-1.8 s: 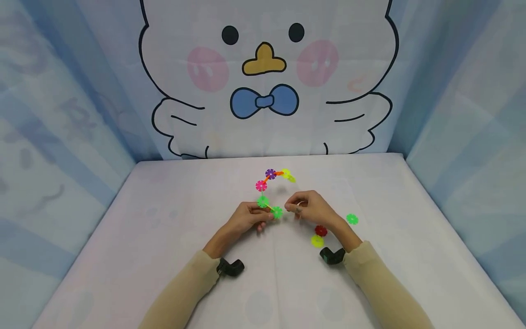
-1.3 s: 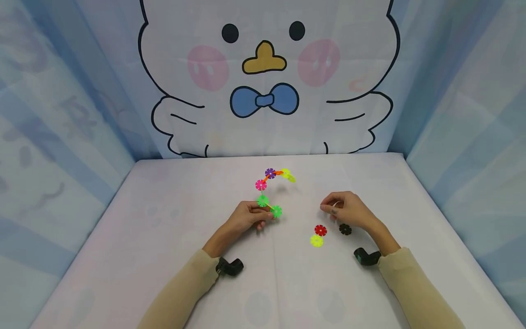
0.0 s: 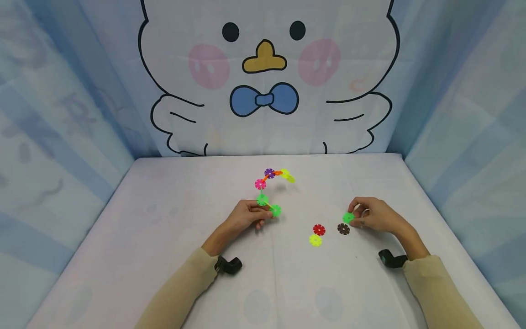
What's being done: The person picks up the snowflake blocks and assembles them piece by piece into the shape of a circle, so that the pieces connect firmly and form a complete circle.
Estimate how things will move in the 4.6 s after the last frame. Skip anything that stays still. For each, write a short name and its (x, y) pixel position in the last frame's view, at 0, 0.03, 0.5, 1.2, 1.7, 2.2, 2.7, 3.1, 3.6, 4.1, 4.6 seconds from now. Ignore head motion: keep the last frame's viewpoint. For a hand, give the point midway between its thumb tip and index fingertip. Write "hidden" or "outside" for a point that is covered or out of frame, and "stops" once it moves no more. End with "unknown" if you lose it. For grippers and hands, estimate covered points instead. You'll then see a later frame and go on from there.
green snowflake block: (348, 218) (349, 217) (342, 214) (303, 205) (288, 207) (284, 208) stops
right hand: (350, 219) (350, 218) (343, 212) (307, 207) (292, 207) (290, 209) (288, 210) stops

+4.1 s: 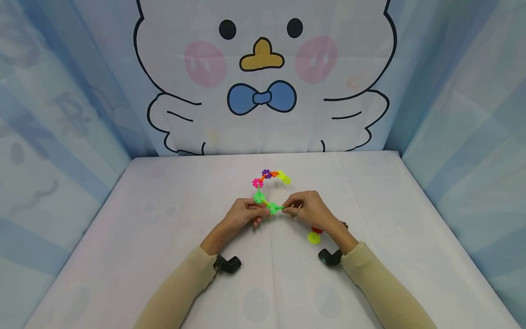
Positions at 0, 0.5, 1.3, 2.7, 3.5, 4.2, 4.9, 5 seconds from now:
red snowflake block: (316, 230) (316, 230) (317, 227) (316, 222) (295, 210) (291, 209) stops
right hand: (284, 210) (284, 210) (318, 224) (317, 223) (298, 208) (294, 208) stops

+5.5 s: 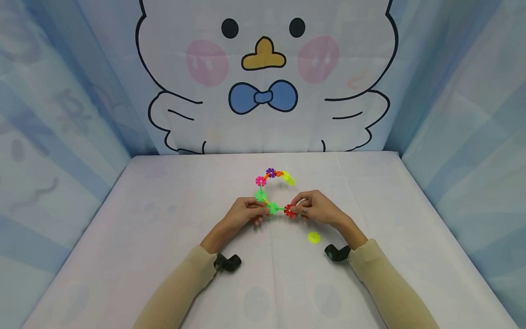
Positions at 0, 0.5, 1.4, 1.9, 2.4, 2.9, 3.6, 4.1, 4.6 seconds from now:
curved chain of multicolored snowflake blocks: (261, 181) (262, 182) (268, 177) (272, 173) (279, 176) (276, 174) stops
green snowflake block: (281, 209) (281, 210) (280, 210) (275, 206) (272, 208) (270, 208) stops
red snowflake block: (290, 211) (289, 211) (287, 212) (282, 210) (278, 213) (277, 212) stops
right hand: (292, 209) (291, 209) (289, 209) (287, 209) (285, 212) (282, 212) (301, 218) (315, 233) (318, 237)

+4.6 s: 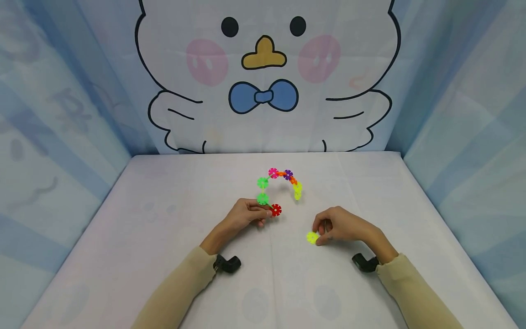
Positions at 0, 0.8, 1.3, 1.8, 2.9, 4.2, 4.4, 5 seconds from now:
yellow snowflake block: (312, 238) (312, 237) (309, 228) (298, 213) (285, 210) stops
right hand: (318, 238) (316, 236) (312, 228) (300, 214) (291, 212) stops

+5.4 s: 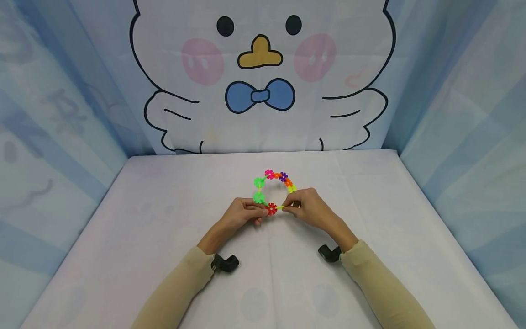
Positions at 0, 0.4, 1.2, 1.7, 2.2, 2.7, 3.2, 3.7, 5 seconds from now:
brown snowflake block: (340, 227) (340, 227) (340, 227) (340, 227) (340, 227) (339, 224) (335, 221) (315, 209) (288, 206)
right hand: (284, 210) (283, 211) (285, 209) (308, 212) (334, 221) (339, 225) (335, 220) (317, 208) (292, 204)

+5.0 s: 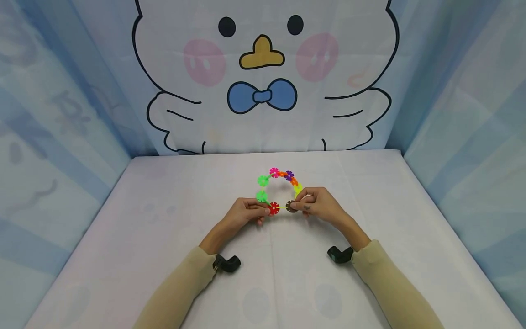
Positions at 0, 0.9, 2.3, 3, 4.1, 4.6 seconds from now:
green snowflake block: (268, 203) (267, 203) (266, 204) (265, 204) (265, 200) (258, 193)
red snowflake block: (274, 208) (273, 209) (272, 209) (272, 210) (270, 206) (261, 202)
yellow snowflake block: (283, 207) (283, 208) (280, 209) (280, 209) (279, 207) (270, 205)
brown snowflake block: (291, 207) (291, 207) (289, 208) (288, 209) (286, 207) (277, 207)
right hand: (295, 205) (294, 207) (292, 207) (291, 207) (289, 205) (283, 207)

